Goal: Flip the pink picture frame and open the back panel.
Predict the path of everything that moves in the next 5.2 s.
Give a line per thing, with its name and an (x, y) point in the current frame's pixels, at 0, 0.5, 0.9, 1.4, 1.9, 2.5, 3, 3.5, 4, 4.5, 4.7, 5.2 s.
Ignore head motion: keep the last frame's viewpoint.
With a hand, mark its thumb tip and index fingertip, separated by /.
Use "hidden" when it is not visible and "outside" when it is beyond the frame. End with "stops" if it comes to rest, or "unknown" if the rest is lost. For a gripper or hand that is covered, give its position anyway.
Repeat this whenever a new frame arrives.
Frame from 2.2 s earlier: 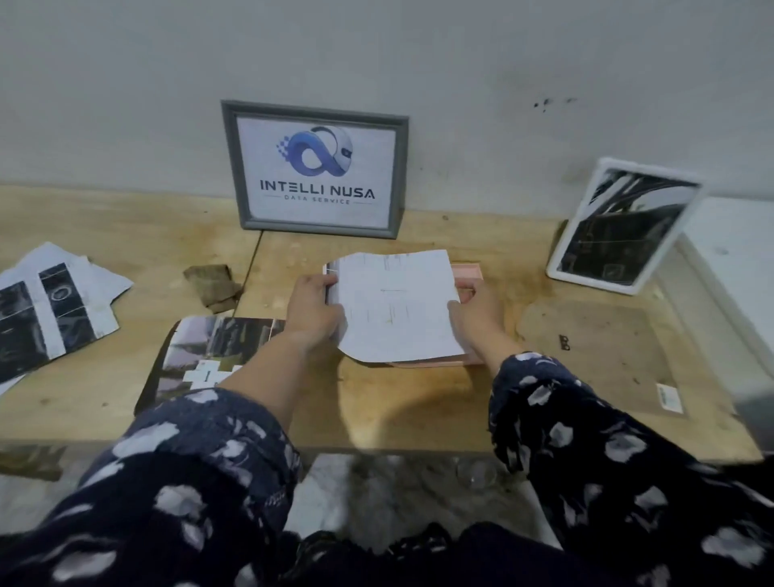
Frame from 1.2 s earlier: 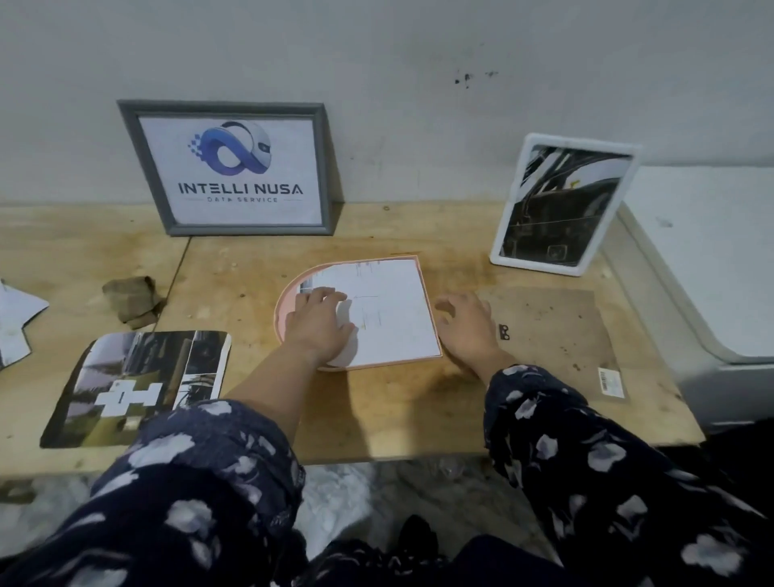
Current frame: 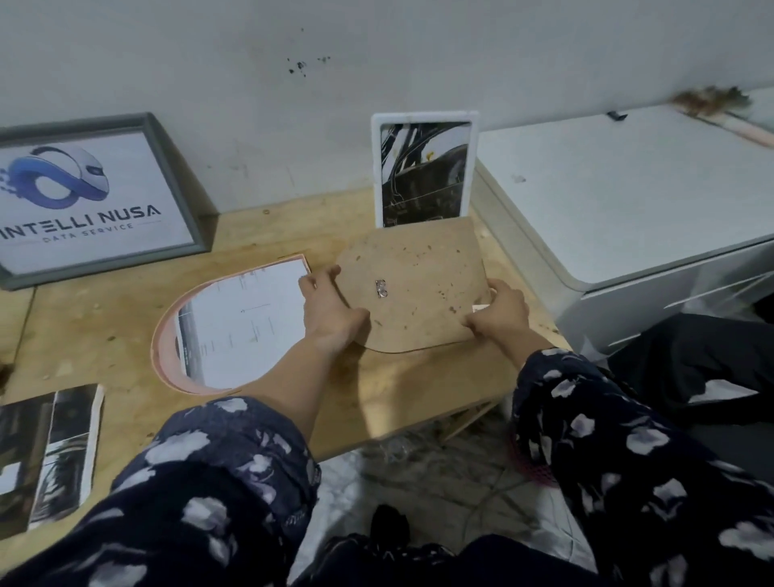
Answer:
pink arched picture frame: (237, 324) (237, 324) (237, 324) (237, 324) (237, 324) (237, 324) (237, 324) (237, 324) (237, 324) (237, 324) (202, 334) (152, 326)
arched brown backing board: (411, 287) (277, 290) (245, 311) (254, 319) (258, 323) (262, 326) (266, 328) (268, 328) (267, 327) (260, 319) (261, 321) (224, 305)
left hand: (367, 309)/(336, 268) (238, 342)/(193, 295) (204, 363)/(163, 317) (215, 370)/(178, 325) (217, 369)/(171, 323) (216, 373)/(179, 311) (214, 375)/(202, 295) (213, 374)/(206, 293) (214, 371)/(200, 300) (213, 372)/(199, 332) (216, 372)/(199, 332) (58, 327)/(83, 333)
right hand: (459, 322)/(482, 286) (355, 311)/(355, 271) (332, 333)/(321, 291) (337, 338)/(319, 326) (329, 337)/(333, 315) (316, 337)/(323, 309) (315, 336)/(294, 284) (316, 321)/(266, 275) (318, 317)/(269, 273) (247, 358)/(237, 357) (250, 386)/(250, 385) (184, 339)/(189, 336)

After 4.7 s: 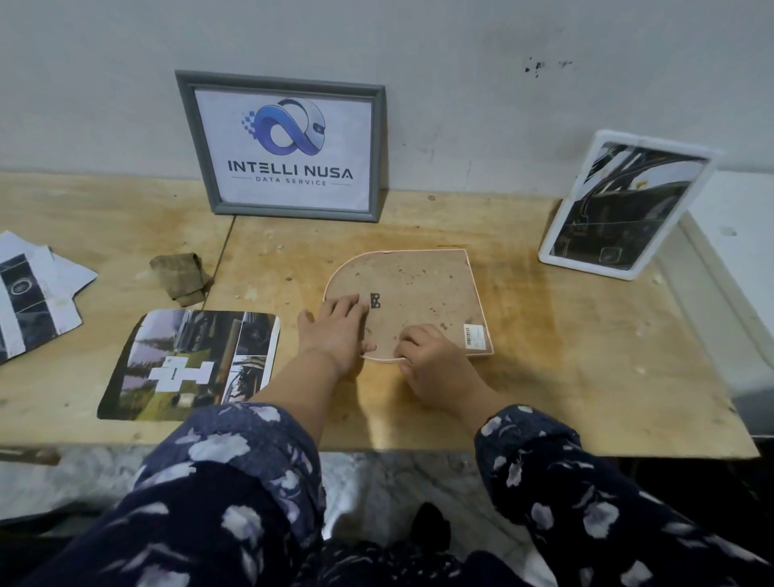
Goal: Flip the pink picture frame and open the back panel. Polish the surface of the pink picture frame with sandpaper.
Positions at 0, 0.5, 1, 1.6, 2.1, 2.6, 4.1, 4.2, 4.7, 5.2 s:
pink arched picture frame: (409, 306) (397, 289) (370, 246) (354, 305) (357, 314) (353, 293) (340, 312) (344, 314) (354, 306) (353, 308)
pickup truck photo with white back: hidden hidden (361, 241) (352, 302) (356, 309) (353, 284) (339, 310) (342, 312) (352, 287) (353, 306)
arched brown backing board: (412, 301) (396, 280) hidden hidden hidden hidden hidden hidden hidden hidden
folded brown sandpaper: (180, 277) (180, 277) (180, 277) (180, 277) (180, 277) (180, 277) (336, 242) (333, 258) (324, 311) (353, 261)
left hand: (375, 338)/(365, 296) (280, 261)/(282, 270) (283, 216)/(325, 245) (299, 257)/(312, 293) (288, 285)/(277, 280) (200, 330)/(147, 294) (325, 364)/(288, 299) (328, 370)/(288, 305) (332, 370)/(293, 309) (331, 368)/(295, 309)
right hand: (406, 361)/(405, 361) (378, 303)/(379, 301) (422, 191)/(406, 199) (418, 278)/(407, 290) (395, 282)/(406, 275) (249, 284)/(242, 274) (340, 253)/(336, 235) (351, 263)/(333, 245) (337, 315)/(325, 307) (375, 269)/(351, 257)

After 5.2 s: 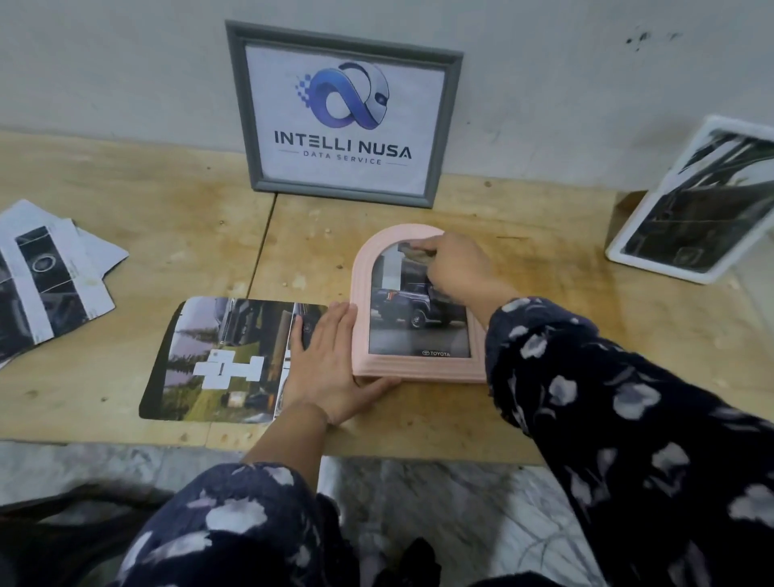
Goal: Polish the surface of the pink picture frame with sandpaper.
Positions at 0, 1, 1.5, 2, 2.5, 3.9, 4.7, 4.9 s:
folded brown sandpaper: (415, 252) (419, 255) (414, 344) (431, 266) (443, 341) (434, 361) (370, 371) (369, 369)
left hand: (399, 371)/(353, 302) (399, 371)/(353, 305) (398, 370)/(352, 304) (397, 370)/(351, 307) (398, 371)/(351, 307) (385, 351)/(353, 302) (304, 300)/(313, 304) (316, 301)/(319, 306)
right hand: (443, 262)/(413, 246) (446, 258)/(431, 246) (427, 342)/(405, 341) (450, 267)/(435, 255) (463, 345)/(445, 335) (443, 389)/(436, 349) (378, 383)/(366, 347) (378, 385)/(367, 348)

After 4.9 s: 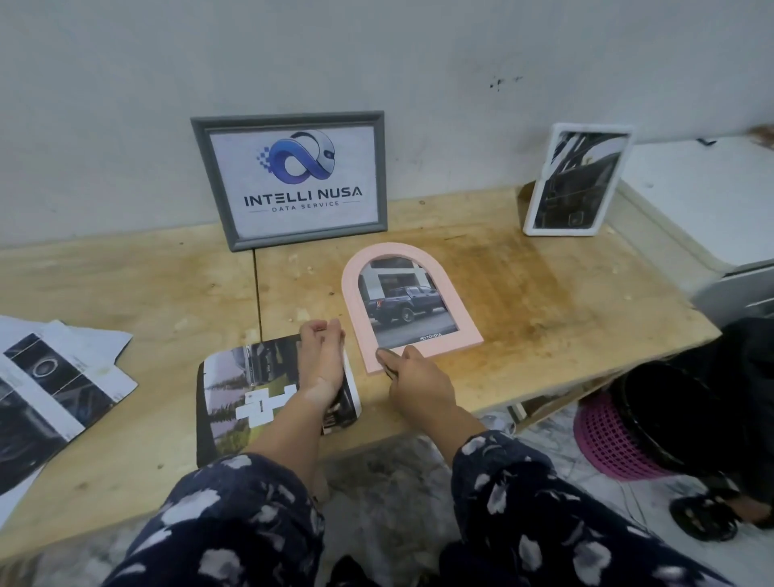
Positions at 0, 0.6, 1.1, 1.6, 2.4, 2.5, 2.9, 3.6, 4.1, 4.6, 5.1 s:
pink arched picture frame: (408, 304) (409, 306) (386, 286) (313, 200) outside outside outside (297, 121) (447, 138) (453, 161) (459, 153)
pickup truck photo with white back: (405, 300) (407, 302) (385, 281) (313, 198) outside outside outside (297, 117) (449, 136) (455, 158) (467, 150)
folded brown sandpaper: (387, 363) (470, 277) (438, 275) (312, 108) (120, 208) (142, 232) (170, 295) (186, 298) (198, 299) stops
left hand: (330, 319)/(329, 325) (358, 305)/(334, 306) (334, 265)/(325, 274) (252, 195)/(244, 184) outside outside outside (221, 99)/(222, 94) (404, 125)/(407, 121) (416, 148)/(420, 149) (459, 151)/(431, 128)
right hand: (400, 372)/(379, 348) (475, 272)/(467, 263) (436, 245)/(430, 256) (307, 97)/(295, 106) (138, 201)/(108, 204) (158, 228)/(128, 228) (177, 298)/(154, 291) (372, 118)/(357, 105) (506, 143)/(495, 133) (503, 171)/(494, 160) (515, 204)/(503, 191)

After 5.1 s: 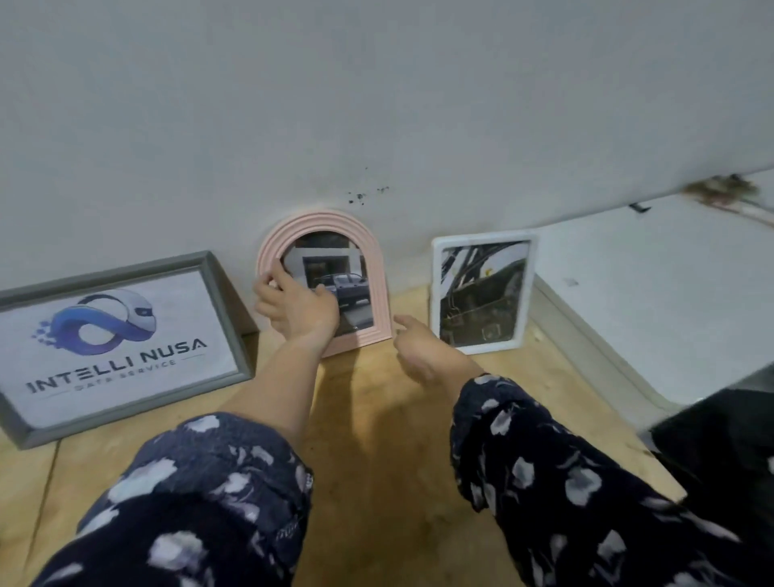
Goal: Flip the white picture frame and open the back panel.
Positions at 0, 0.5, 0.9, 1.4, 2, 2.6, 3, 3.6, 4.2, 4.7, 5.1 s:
white rectangular picture frame: (484, 293) (484, 293) (481, 295) (386, 303) (324, 419) (353, 478) (348, 479) (329, 488) (335, 475) (345, 474) (347, 472)
rectangular brown backing board with stand: hidden hidden hidden hidden hidden (353, 484) (341, 488) (321, 501) (327, 491) (338, 475) (342, 470)
car interior photo with patchwork back: (484, 294) (484, 294) (481, 297) (386, 304) (330, 428) hidden hidden hidden hidden hidden hidden
left hand: (317, 288)/(278, 264) (433, 265)/(403, 249) (438, 252)/(412, 249) (284, 310)/(267, 312) (234, 421)/(237, 431) (303, 514)/(268, 500) (339, 553)/(267, 513) (340, 550)/(270, 513) (342, 552)/(274, 520) (343, 546)/(275, 521) (343, 546)/(275, 520)
right hand: (403, 339)/(395, 316) (539, 343)/(539, 317) (529, 332)/(513, 328) (464, 294)/(447, 287) (406, 404)/(386, 381) (435, 521)/(418, 508) (347, 464)/(317, 445) (289, 447)/(269, 454) (287, 462)/(265, 455) (313, 435)/(295, 421) (303, 443)/(299, 416)

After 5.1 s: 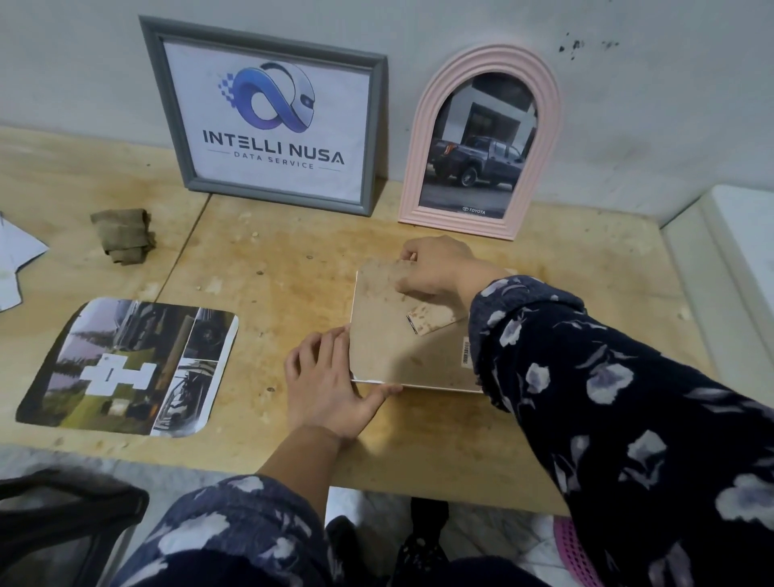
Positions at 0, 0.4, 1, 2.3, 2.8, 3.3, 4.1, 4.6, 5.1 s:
white rectangular picture frame: (417, 332) (420, 333) (426, 330) (440, 345) stops
rectangular brown backing board with stand: (417, 324) (418, 323) (425, 322) (576, 304) (605, 346) stops
car interior photo with patchwork back: hidden hidden hidden (389, 316) (389, 316) (389, 316) (426, 326) (422, 308) (291, 302)
left hand: (398, 377)/(348, 332) (396, 379)/(345, 337) (396, 379)/(347, 336) (516, 320)/(487, 286) (556, 366)/(533, 330) (517, 338)/(497, 314) (403, 320)/(384, 271) (379, 277)/(382, 245) (218, 356)/(158, 321)
right hand: (396, 283)/(398, 261) (397, 282)/(392, 254) (461, 254)/(471, 243) (651, 337)/(649, 301) (679, 383)/(671, 352) (625, 368)/(619, 339) (461, 347)/(491, 278) (470, 332)/(515, 274) (369, 311)/(364, 286)

